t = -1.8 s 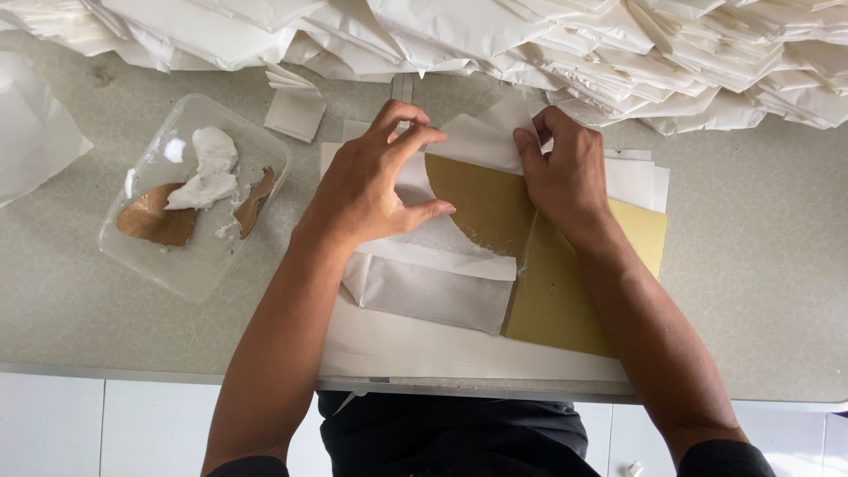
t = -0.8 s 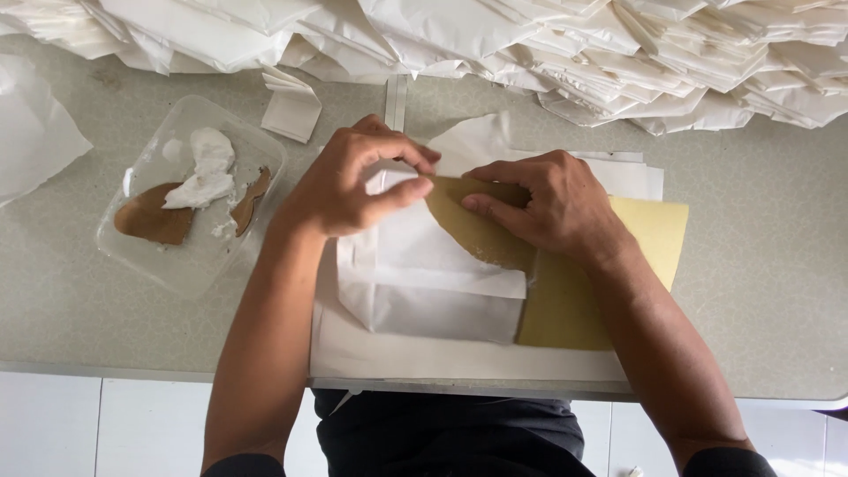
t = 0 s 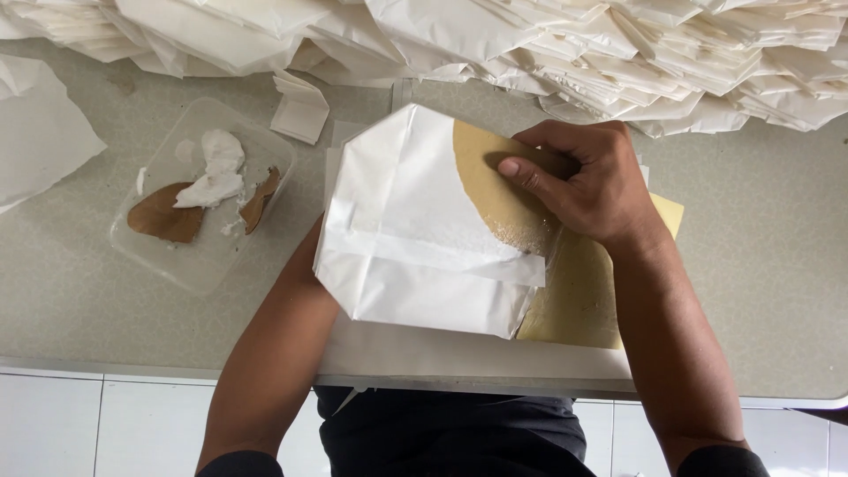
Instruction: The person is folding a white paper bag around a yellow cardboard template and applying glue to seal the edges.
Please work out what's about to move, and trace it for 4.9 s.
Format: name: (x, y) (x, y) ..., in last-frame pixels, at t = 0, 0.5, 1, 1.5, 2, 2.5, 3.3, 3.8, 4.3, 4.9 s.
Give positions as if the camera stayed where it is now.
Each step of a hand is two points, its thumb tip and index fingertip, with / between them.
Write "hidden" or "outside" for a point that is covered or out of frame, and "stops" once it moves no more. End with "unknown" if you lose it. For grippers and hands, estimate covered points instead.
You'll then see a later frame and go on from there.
yellow cardboard template: (559, 245) (555, 238) (563, 237) (552, 226) (565, 222) (578, 226) (563, 223) (556, 224) (553, 225) (551, 229)
white paper bag: (424, 232) (419, 221) (434, 217) (431, 210) (440, 199) (443, 196) (454, 192) (452, 193) (449, 198) (461, 197)
left hand: (384, 146)/(453, 151) (390, 149)/(448, 136) (389, 133)/(427, 131) (398, 124)/(363, 144) (391, 201)/(384, 144) (388, 215)/(411, 170) (387, 183)/(396, 171) (403, 185)/(390, 170) (398, 204)/(372, 164) (483, 223)/(466, 129)
right hand: (503, 166)/(510, 155) (507, 150)/(510, 148) (527, 154)/(530, 153) (514, 148)/(521, 145) (535, 136)/(542, 136) (540, 134)/(545, 131) (532, 134)/(542, 131) (528, 139)/(550, 133) (521, 143)/(549, 140) (518, 147)/(542, 141)

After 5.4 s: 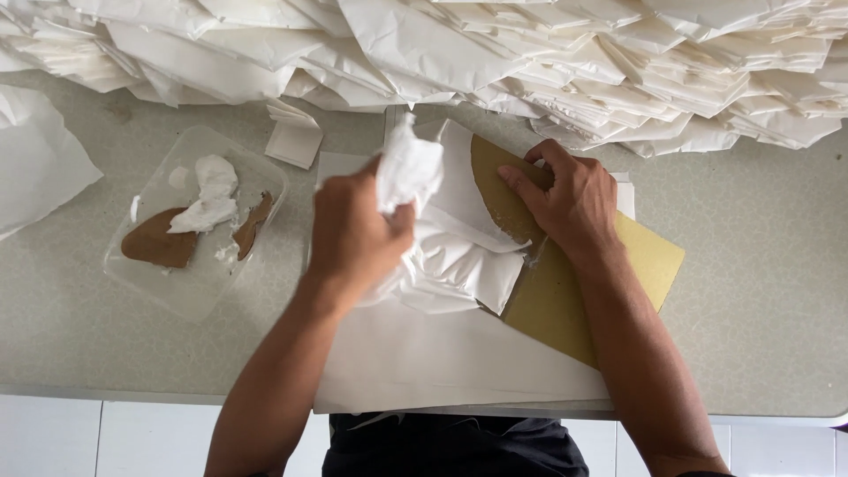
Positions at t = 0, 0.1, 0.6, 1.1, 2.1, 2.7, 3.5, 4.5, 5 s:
yellow cardboard template: (546, 252) (544, 251) (545, 272) (544, 266) (536, 258) (532, 257) (549, 242) stops
white paper bag: (437, 223) (425, 214) (458, 169) (463, 155) (506, 154) (560, 123) (445, 169) (467, 194) (436, 226)
left hand: (409, 205)/(406, 181) (384, 194)/(381, 169) (351, 160)/(383, 122) (440, 208)/(415, 138) (452, 233)/(414, 144) (457, 230)/(418, 127) (450, 197)/(449, 166) (497, 272)/(464, 144) (449, 216)/(451, 198)
right hand: (509, 167)/(532, 165) (510, 166)/(532, 165) (520, 171)/(533, 176) (620, 187)/(525, 161) (530, 150)/(537, 140) (599, 120)/(609, 105) (462, 235)/(458, 210) (461, 247)/(480, 241) (424, 284)/(433, 223)

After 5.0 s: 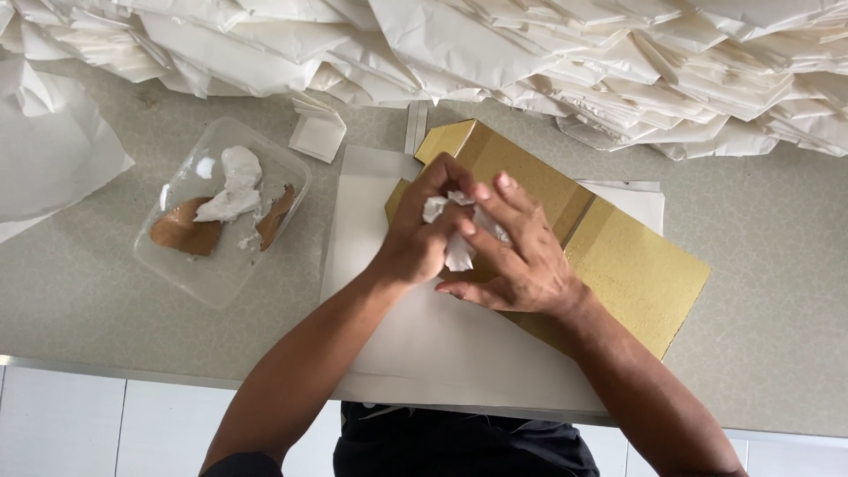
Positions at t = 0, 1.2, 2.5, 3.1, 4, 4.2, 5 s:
white paper bag: (457, 225) (478, 219) (484, 222) hidden hidden hidden hidden
left hand: (470, 215)/(473, 197) (503, 199)/(515, 187) (505, 205)/(526, 201) (476, 200)/(532, 222) (484, 243)/(505, 272) (457, 236)/(468, 284) (476, 310)/(468, 275)
right hand: (442, 283)/(455, 223) (468, 283)/(488, 219) (496, 221)/(483, 209) (469, 327)/(452, 235) (448, 374)/(478, 266) (454, 351)/(444, 285) (467, 438)/(411, 312)

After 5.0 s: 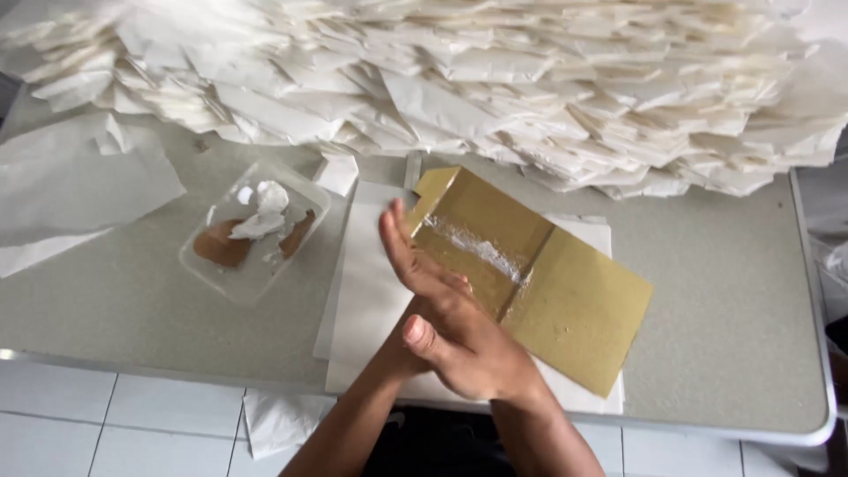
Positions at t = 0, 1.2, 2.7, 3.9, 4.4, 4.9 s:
yellow cardboard template: (527, 272) (522, 279) (466, 247) (489, 215) (479, 208) (475, 205)
left hand: (464, 303)/(457, 282) (443, 250)/(414, 210) (418, 173)/(423, 189) (402, 259)/(414, 222) (400, 267)/(408, 229) (429, 208)/(406, 174)
right hand: (457, 317)/(417, 269) (504, 253)/(532, 206) (527, 206)/(538, 184) (576, 152)/(591, 147) (537, 170)/(546, 161) (527, 164)/(547, 146)

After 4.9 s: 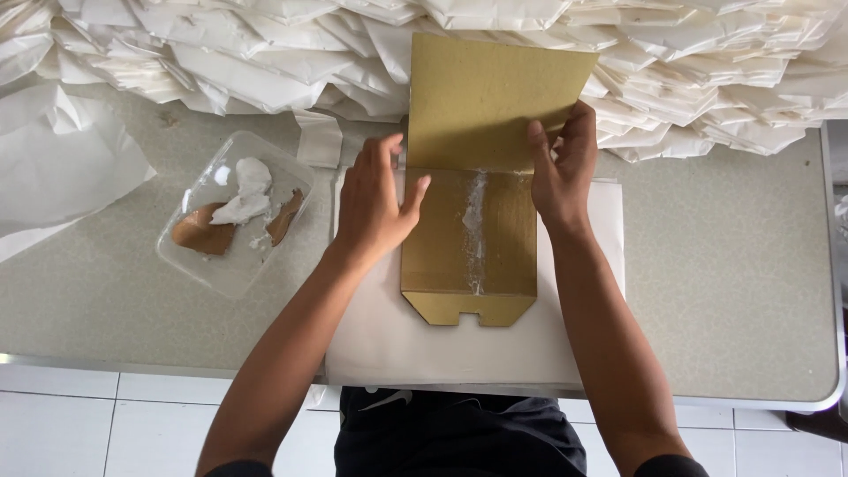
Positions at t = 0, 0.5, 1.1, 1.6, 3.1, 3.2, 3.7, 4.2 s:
yellow cardboard template: (477, 172) (472, 168) (469, 170) (467, 182) (487, 184) (488, 185) stops
white paper sheet: (470, 347) (470, 347) (470, 347) (470, 347) (573, 286) (575, 286) (546, 327) (580, 280)
left hand: (427, 180)/(400, 142) (429, 164)/(406, 156) (429, 162)/(404, 155) (429, 166)/(404, 159) (444, 158)/(426, 158) (444, 159)/(426, 159) (445, 158)/(427, 171) (444, 158)/(427, 170)
right hand: (536, 125)/(558, 104) (515, 150)/(539, 132) (564, 143)/(575, 128) (555, 209)/(569, 178) (617, 231)/(624, 232) (619, 231)/(626, 235) (551, 217)/(565, 229) (629, 227)/(633, 232)

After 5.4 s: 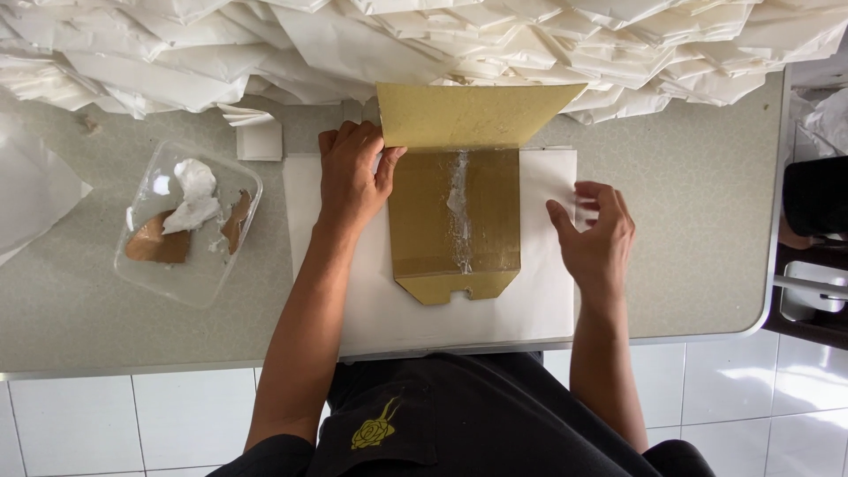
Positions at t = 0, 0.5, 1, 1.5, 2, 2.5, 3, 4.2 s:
white paper sheet: (537, 258) (532, 263) (536, 253) (541, 252) (543, 252) (512, 275) (485, 282) (530, 276)
right hand: (551, 204)/(577, 189) (556, 204)/(554, 183) (559, 212)/(580, 189) (576, 201)/(581, 197) (576, 199)/(580, 195) (489, 210)/(496, 201) (463, 206)/(465, 204) (521, 211)/(582, 175)

